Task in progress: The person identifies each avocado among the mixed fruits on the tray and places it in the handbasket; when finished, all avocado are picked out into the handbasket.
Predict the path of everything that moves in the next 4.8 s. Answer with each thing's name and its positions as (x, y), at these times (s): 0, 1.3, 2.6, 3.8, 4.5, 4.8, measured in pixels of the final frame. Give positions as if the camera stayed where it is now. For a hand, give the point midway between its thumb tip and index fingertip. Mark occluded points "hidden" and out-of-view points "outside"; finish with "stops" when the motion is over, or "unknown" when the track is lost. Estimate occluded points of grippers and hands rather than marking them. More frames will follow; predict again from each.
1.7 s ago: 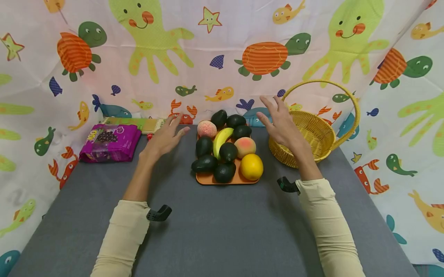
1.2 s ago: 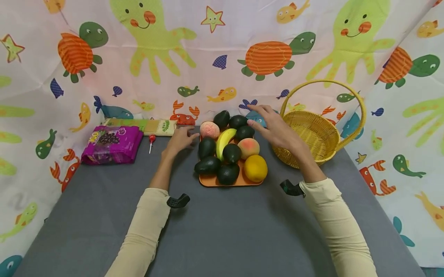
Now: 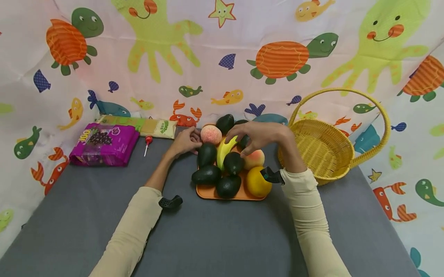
dark green avocado: (233, 162) (233, 162) (317, 123) (309, 133) stops
right hand: (234, 150) (233, 166) (314, 124) (310, 131) (268, 132) (240, 159)

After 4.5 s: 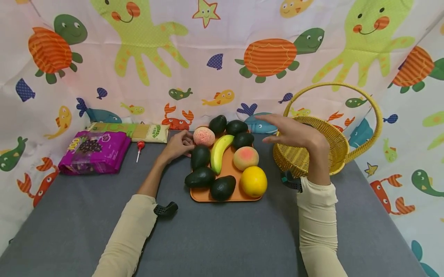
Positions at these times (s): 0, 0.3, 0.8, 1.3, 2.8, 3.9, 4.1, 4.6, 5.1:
dark green avocado: (223, 188) (223, 188) (220, 188) (221, 187) (315, 113) (324, 143) stops
right hand: (259, 130) (232, 159) (222, 192) (220, 193) (313, 104) (325, 138) (326, 136) (327, 131) (316, 117)

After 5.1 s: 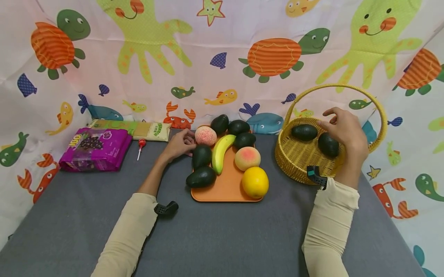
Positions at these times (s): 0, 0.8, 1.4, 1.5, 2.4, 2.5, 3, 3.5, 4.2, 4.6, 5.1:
dark green avocado: (201, 178) (201, 178) (201, 178) (201, 178) (199, 180) (200, 181) (199, 175) (220, 149) (268, 119) (297, 108) (310, 117)
right hand: (320, 118) (261, 123) (212, 157) (207, 164) (199, 185) (200, 185) (199, 178) (218, 151) (269, 120) (296, 105) (305, 114)

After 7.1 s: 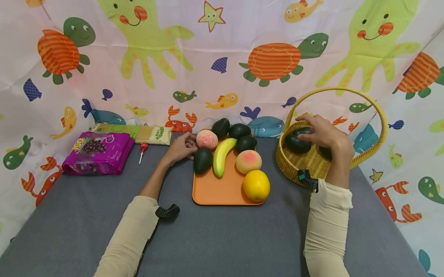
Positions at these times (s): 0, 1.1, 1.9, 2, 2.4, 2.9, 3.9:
dark green avocado: (203, 160) (203, 160) (203, 163) (204, 165) (206, 167) (205, 155) (291, 115)
right hand: (297, 129) (215, 144) (204, 164) (206, 162) (209, 164) (207, 156) (288, 116)

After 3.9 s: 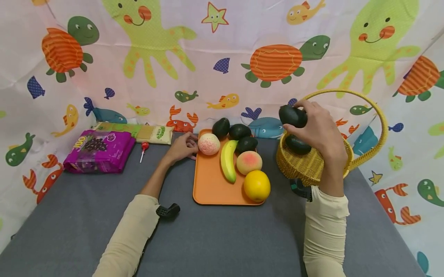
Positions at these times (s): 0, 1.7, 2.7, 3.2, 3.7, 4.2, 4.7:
dark green avocado: (293, 116) hidden (320, 162) stops
dark green avocado: (246, 145) (246, 145) (246, 145) (246, 145) (246, 145) (249, 144) (260, 140)

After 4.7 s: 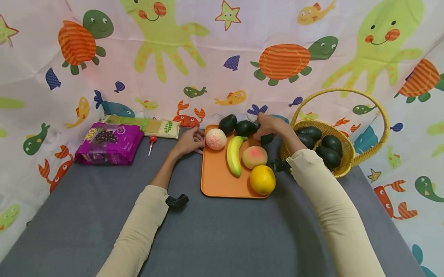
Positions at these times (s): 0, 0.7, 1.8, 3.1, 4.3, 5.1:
dark green avocado: (266, 137) (291, 130) (297, 146) (293, 142) stops
dark green avocado: (246, 129) (246, 129) (246, 129) (246, 129) (248, 130) (265, 116)
right hand: (258, 131) (288, 131) (294, 143) (251, 114) (244, 120) (258, 107)

